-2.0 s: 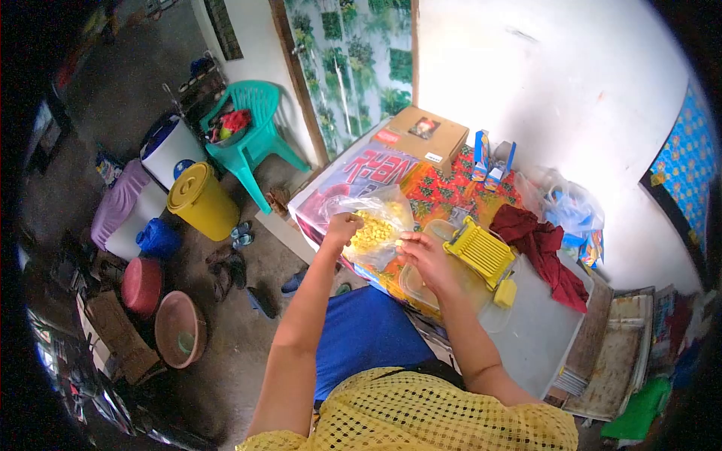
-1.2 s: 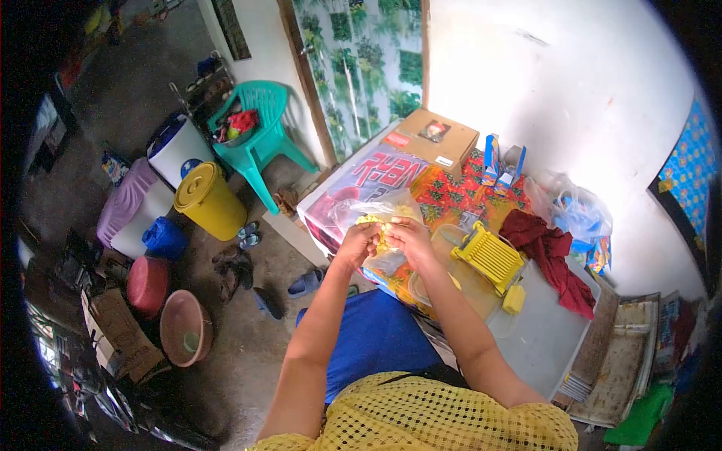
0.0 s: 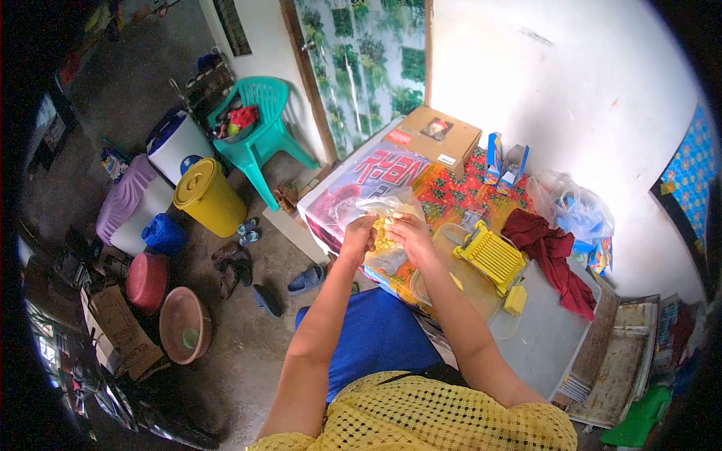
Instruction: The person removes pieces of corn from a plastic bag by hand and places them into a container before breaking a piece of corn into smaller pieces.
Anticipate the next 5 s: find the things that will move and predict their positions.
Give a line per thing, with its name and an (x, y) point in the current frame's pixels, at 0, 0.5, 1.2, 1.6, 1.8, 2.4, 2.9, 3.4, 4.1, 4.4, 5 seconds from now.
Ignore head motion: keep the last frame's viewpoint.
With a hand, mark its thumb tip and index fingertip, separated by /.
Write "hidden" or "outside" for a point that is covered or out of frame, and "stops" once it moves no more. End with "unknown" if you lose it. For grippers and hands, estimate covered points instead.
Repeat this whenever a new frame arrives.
small yellow food piece: (384, 223) (388, 223) (397, 224) (405, 233) (410, 239) (411, 245) (410, 248) (410, 249) (411, 250) (410, 250) (389, 226)
left hand: (375, 215)/(377, 222) (384, 221)/(384, 227) (367, 218)/(369, 221) (367, 223)/(366, 227) (368, 224)/(368, 229) (371, 226)/(368, 228) (371, 237)/(365, 240) (369, 236)/(365, 234) (364, 226)/(360, 226) (363, 225)/(362, 228) (384, 227)/(383, 229)
right hand: (395, 222)/(396, 216) (396, 221)/(397, 214) (399, 224)/(399, 215) (408, 230)/(410, 223) (414, 237)/(415, 233) (416, 246)/(416, 240) (417, 248)/(415, 243) (418, 250)/(416, 244) (418, 251)/(416, 246) (418, 250)/(415, 245) (391, 233)/(395, 223)

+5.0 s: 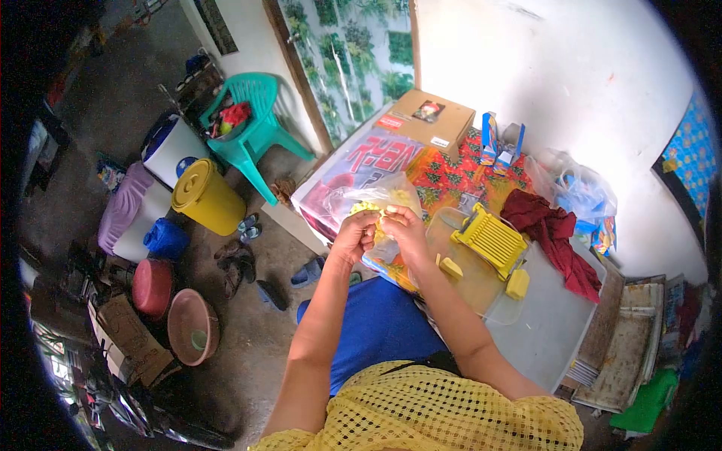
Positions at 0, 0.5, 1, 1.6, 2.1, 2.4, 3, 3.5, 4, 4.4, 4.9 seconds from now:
left hand: (376, 215)/(375, 217) (372, 215)/(373, 212) (383, 218)/(381, 217) (381, 219)/(377, 219) (382, 221)/(382, 221) (385, 222)/(386, 220) (385, 221)/(387, 220) (380, 223)/(386, 223) (378, 226)/(387, 220) (377, 228)/(382, 215) (349, 243)/(356, 238)

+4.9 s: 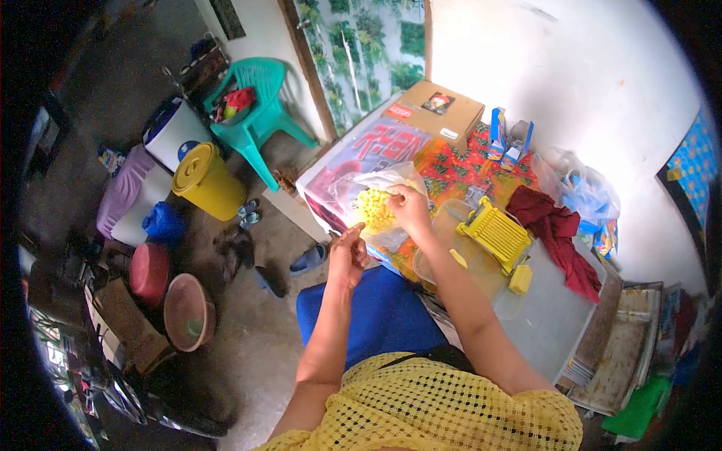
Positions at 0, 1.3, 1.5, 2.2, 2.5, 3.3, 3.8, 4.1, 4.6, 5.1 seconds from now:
long yellow food strip: hidden (437, 250) (433, 247) (428, 241) (417, 250) (420, 273) (416, 268) (416, 265) (422, 251) (413, 256)
left hand: (356, 230)/(363, 225) (394, 256)/(399, 253) (397, 256)/(402, 253) (394, 259)/(399, 255) (401, 255)/(407, 254) (406, 268)/(412, 274) (410, 278)/(411, 283) (408, 275)/(408, 285) (394, 264)/(403, 269) (390, 261)/(396, 270)
right hand: (390, 200)/(390, 189) (440, 254)/(447, 249) (440, 252)/(444, 247) (436, 245)/(436, 239) (424, 255)/(422, 249) (424, 275)/(425, 257) (420, 275)/(424, 243) (418, 279)/(421, 238) (426, 258)/(425, 230) (400, 265)/(398, 259)

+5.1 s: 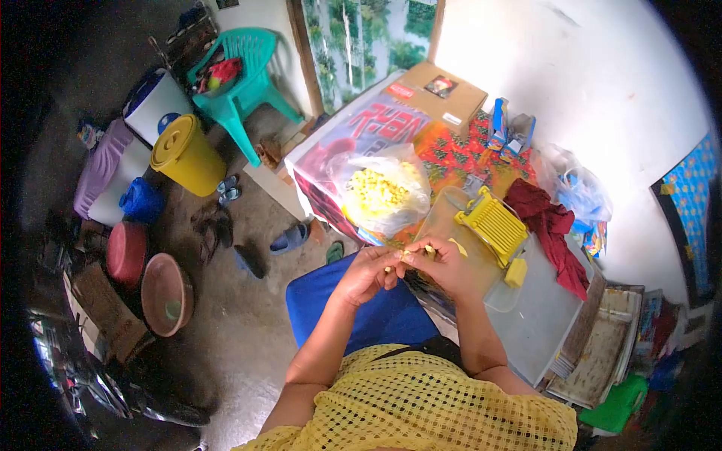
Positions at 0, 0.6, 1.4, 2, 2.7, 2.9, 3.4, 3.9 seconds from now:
long yellow food strip: (429, 250) (432, 267) (431, 274) (426, 275) (419, 247) (391, 199) (399, 189) (384, 231)
left hand: (398, 252)/(403, 262) (393, 253)/(398, 259) (393, 259)/(397, 269) (396, 257)/(401, 267) (372, 240)/(390, 248) (344, 230)/(373, 232) (352, 239)/(365, 233) (359, 237)/(366, 237)
right hand: (410, 257)/(406, 250) (404, 260)/(406, 250) (403, 270)/(406, 256) (403, 269)/(405, 254) (398, 244)/(398, 230) (383, 200)/(377, 182) (382, 191)/(382, 193) (389, 224)/(377, 218)

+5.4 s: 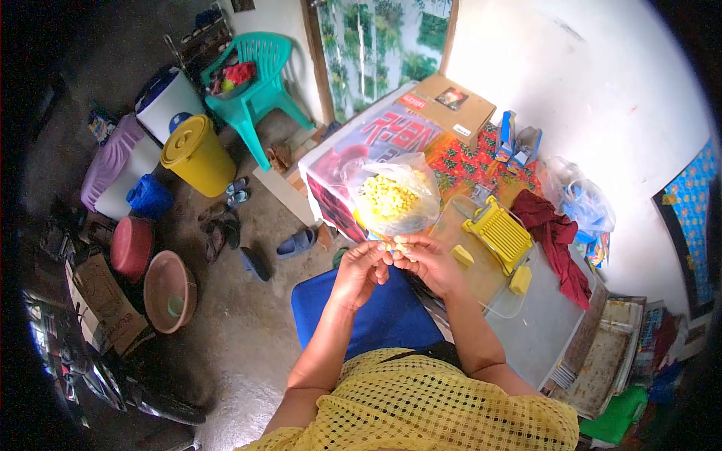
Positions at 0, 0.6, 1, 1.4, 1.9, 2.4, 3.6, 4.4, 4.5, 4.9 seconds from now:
long yellow food strip: (397, 249) (402, 191) (400, 188) (403, 186) (403, 186) (403, 186) (409, 188) (411, 182) stops
left hand: (380, 244)/(386, 252) (378, 185)/(379, 192) (395, 187)/(396, 192) (396, 182)/(397, 189) (396, 183)/(399, 186) (396, 182)/(395, 187) (380, 178)/(383, 181) (406, 180)/(405, 188) stops
right hand: (407, 249)/(399, 240) (400, 188)/(397, 181) (405, 191)/(403, 180) (410, 188)/(407, 181) (413, 185)/(408, 181) (410, 189)/(407, 181) (413, 182)/(410, 174) (412, 184)/(406, 169) (414, 184)/(409, 171) (422, 183)/(417, 176)

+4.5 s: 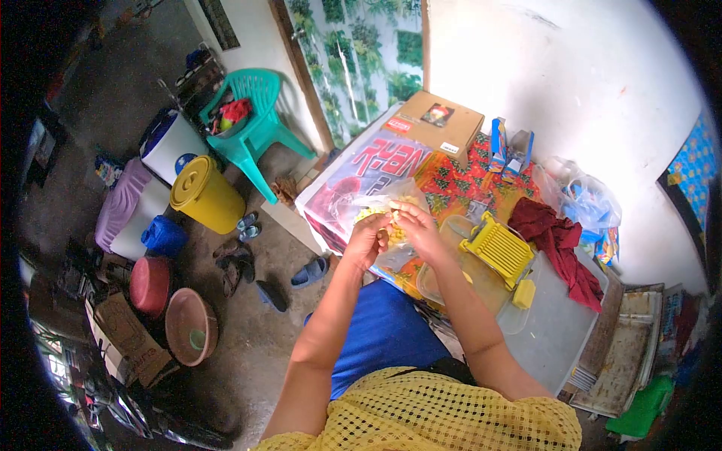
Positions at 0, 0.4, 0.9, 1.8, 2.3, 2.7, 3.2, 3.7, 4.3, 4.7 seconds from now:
long yellow food strip: (395, 215) (398, 216) (397, 218) (393, 218) (393, 218) (395, 217) (385, 241) (396, 249) (387, 278) (388, 283)
left hand: (389, 214)/(389, 221) (388, 219)/(390, 223) (386, 218)/(388, 222) (386, 219)/(387, 219) (383, 219)/(385, 221) (374, 226)/(376, 230) (376, 239)/(381, 248) (369, 246)/(393, 252) (347, 259)/(376, 250) (348, 270)/(372, 249)
right hand: (397, 217)/(391, 204) (404, 216)/(399, 208) (405, 219)/(402, 207) (397, 219)/(395, 214) (401, 216)/(396, 211) (393, 219)/(394, 210) (388, 241)/(389, 234) (398, 252)/(398, 246) (388, 281)/(389, 274) (388, 284)/(391, 278)

